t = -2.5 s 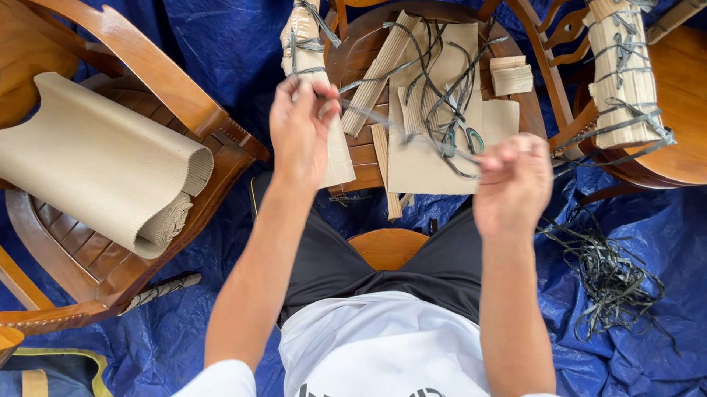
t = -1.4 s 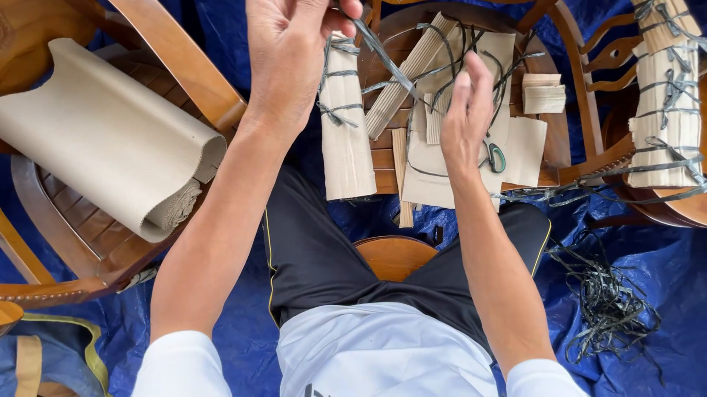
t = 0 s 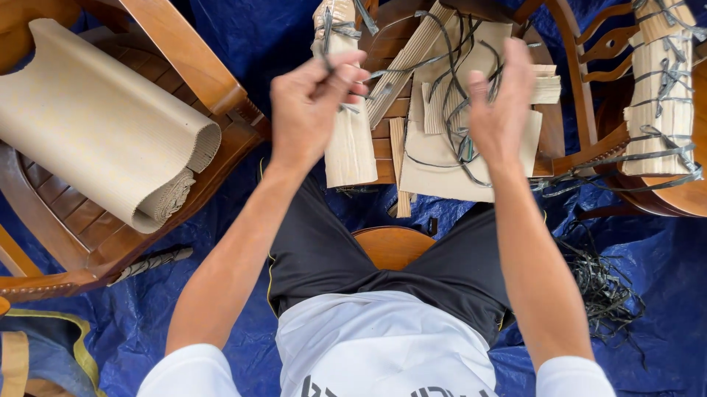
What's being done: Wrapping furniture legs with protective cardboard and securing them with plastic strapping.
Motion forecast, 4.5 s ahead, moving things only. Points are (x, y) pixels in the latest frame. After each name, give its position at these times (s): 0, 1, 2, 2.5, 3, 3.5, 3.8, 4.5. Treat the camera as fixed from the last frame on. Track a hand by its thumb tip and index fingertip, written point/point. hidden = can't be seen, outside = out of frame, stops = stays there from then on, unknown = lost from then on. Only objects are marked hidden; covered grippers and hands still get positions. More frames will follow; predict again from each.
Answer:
short dark plastic strap: (329, 61) (384, 165) hidden hidden (389, 158) (328, 136) (330, 141) (334, 152)
left hand: (350, 69)/(355, 49) (333, 158)/(336, 143) (324, 142)/(345, 129) (332, 143)/(332, 137) (307, 145)/(297, 150) (337, 159)/(330, 152) (347, 138)/(345, 135) (331, 138)/(339, 155)
right hand: (472, 82)/(498, 54) (376, 128)/(372, 157) (376, 119)/(367, 128) (387, 111)/(382, 130) (392, 151)/(373, 136) (346, 144)/(340, 135) (345, 148)/(345, 145) (337, 156)/(332, 147)

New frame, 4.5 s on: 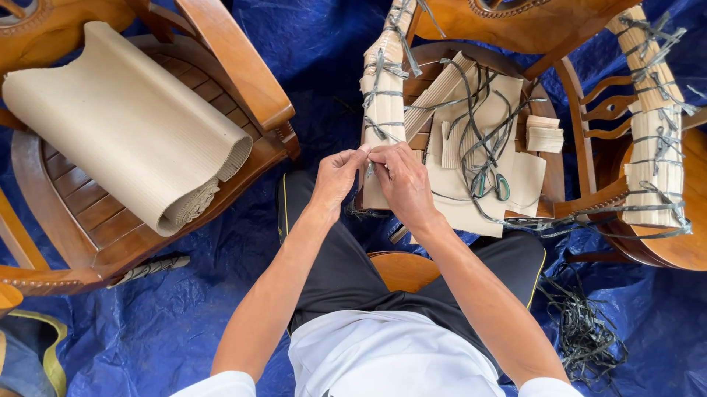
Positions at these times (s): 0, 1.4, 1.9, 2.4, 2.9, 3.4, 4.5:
short dark plastic strap: (369, 163) (377, 152) (367, 143) (364, 135) (365, 138) (365, 137) (371, 138)
left hand: (366, 150)/(369, 168) (344, 135)/(352, 142) (342, 150)/(348, 156) (364, 137)/(358, 138) (360, 147)/(355, 146) (352, 144)/(360, 132) (370, 148)/(362, 128)
right hand: (374, 167)/(373, 158) (393, 154)/(389, 154) (374, 139)/(372, 138) (364, 143)/(364, 144) (365, 137)/(371, 146) (365, 146)/(371, 154) (374, 146)/(378, 136)

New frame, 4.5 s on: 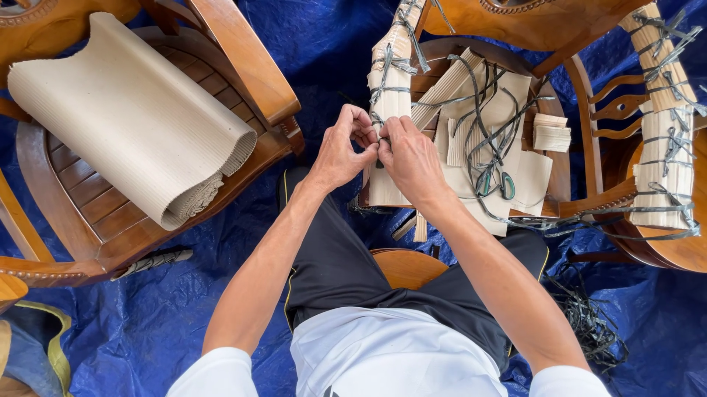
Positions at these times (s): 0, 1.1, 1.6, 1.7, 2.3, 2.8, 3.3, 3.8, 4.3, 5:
short dark plastic strap: (378, 135) (385, 150) (396, 155) stops
short dark plastic strap: (460, 201) (460, 201) (460, 201) (460, 201) (467, 209) (399, 217) (364, 189) (441, 188) (439, 199) (424, 185)
left hand: (377, 145)/(369, 124) (374, 142)/(372, 140) (348, 192)/(348, 184) (354, 210)/(353, 203) (406, 232)/(406, 225) (375, 210)/(383, 210) (349, 175)/(361, 173) (375, 184)/(377, 174) (431, 189)/(430, 181) (397, 193)/(396, 177)
right hand: (381, 143)/(385, 133) (391, 160)/(399, 158) (466, 213)/(466, 205) (466, 219)/(469, 207) (459, 210)/(461, 205) (408, 216)/(403, 217) (440, 181)/(431, 176) (427, 185)/(418, 180) (408, 187)/(404, 180) (396, 180)/(391, 191)

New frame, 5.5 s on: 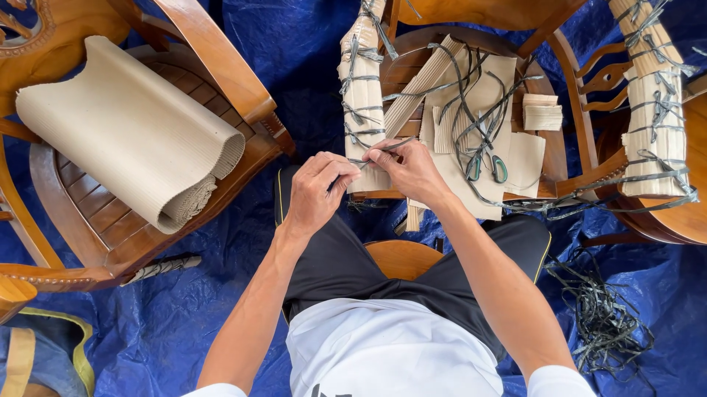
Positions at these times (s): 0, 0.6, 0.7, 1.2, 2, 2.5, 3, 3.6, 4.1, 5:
short dark plastic strap: (362, 162) (355, 165) (352, 164) (348, 163) (356, 165) (362, 162) (361, 153) (360, 154) (363, 158) (348, 157)
left hand: (356, 172)/(352, 168) (349, 171)/(347, 161) (343, 173)/(344, 165) (337, 170)/(333, 167) (349, 161)/(345, 170) (351, 150)/(359, 162) (352, 146)/(358, 149) (336, 151)/(339, 153) (338, 150)/(340, 153) (331, 161)/(333, 163)
right hand: (371, 152)/(367, 158) (356, 163)/(356, 166) (356, 163)/(354, 164) (354, 157)/(355, 156) (361, 173)/(358, 164) (362, 163)/(363, 156) (363, 159)/(365, 150) (380, 151)/(375, 152) (390, 159)/(381, 160) (348, 143)/(352, 141)

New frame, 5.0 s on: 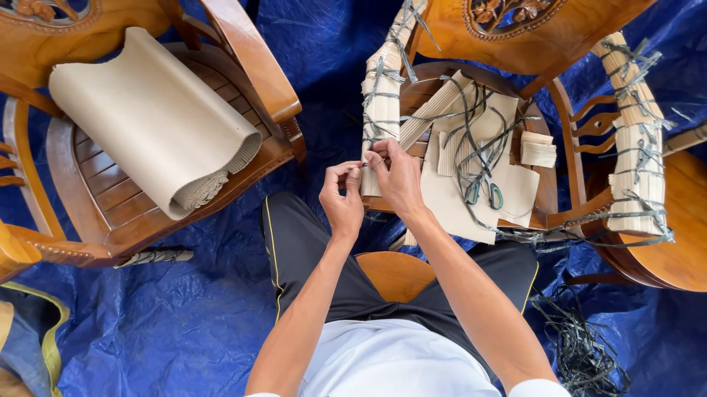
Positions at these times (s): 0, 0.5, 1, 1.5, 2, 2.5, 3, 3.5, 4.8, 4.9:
left hand: (351, 165)/(351, 168) (365, 155)/(362, 151) (362, 163)/(355, 162) (362, 161)/(365, 146) (364, 158)/(357, 143) (360, 145)/(368, 143) (364, 153)/(365, 152) (365, 155)/(362, 153) (386, 239)/(381, 226) (393, 243)/(386, 229)
right hand: (368, 150)/(372, 148) (368, 164)/(364, 156) (366, 153)/(369, 160) (362, 158)/(364, 160) (369, 158)/(369, 149) (370, 155)/(371, 148) (372, 158)/(371, 154) (382, 172)/(382, 169) (485, 223)/(506, 226) (485, 223)/(504, 226)

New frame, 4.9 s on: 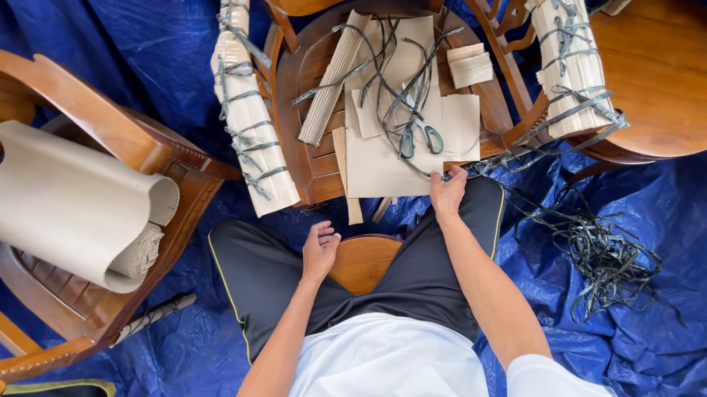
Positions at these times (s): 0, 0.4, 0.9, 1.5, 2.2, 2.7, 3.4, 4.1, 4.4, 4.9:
narrow corrugated cardboard strip: (345, 175) (345, 175) (342, 170) (343, 165) (356, 157) (352, 147) stops
left hand: (337, 234)/(329, 221) (354, 213)/(336, 202) (344, 204)/(346, 201) (347, 201)/(347, 199) (360, 195)/(351, 181) (355, 189)/(340, 174) (342, 218)/(334, 206) (349, 229)/(350, 220) stops
right hand: (435, 172)/(457, 166) (434, 171)/(448, 166) (434, 170)/(447, 165) (434, 170)/(445, 166) (434, 172)/(444, 168) stops

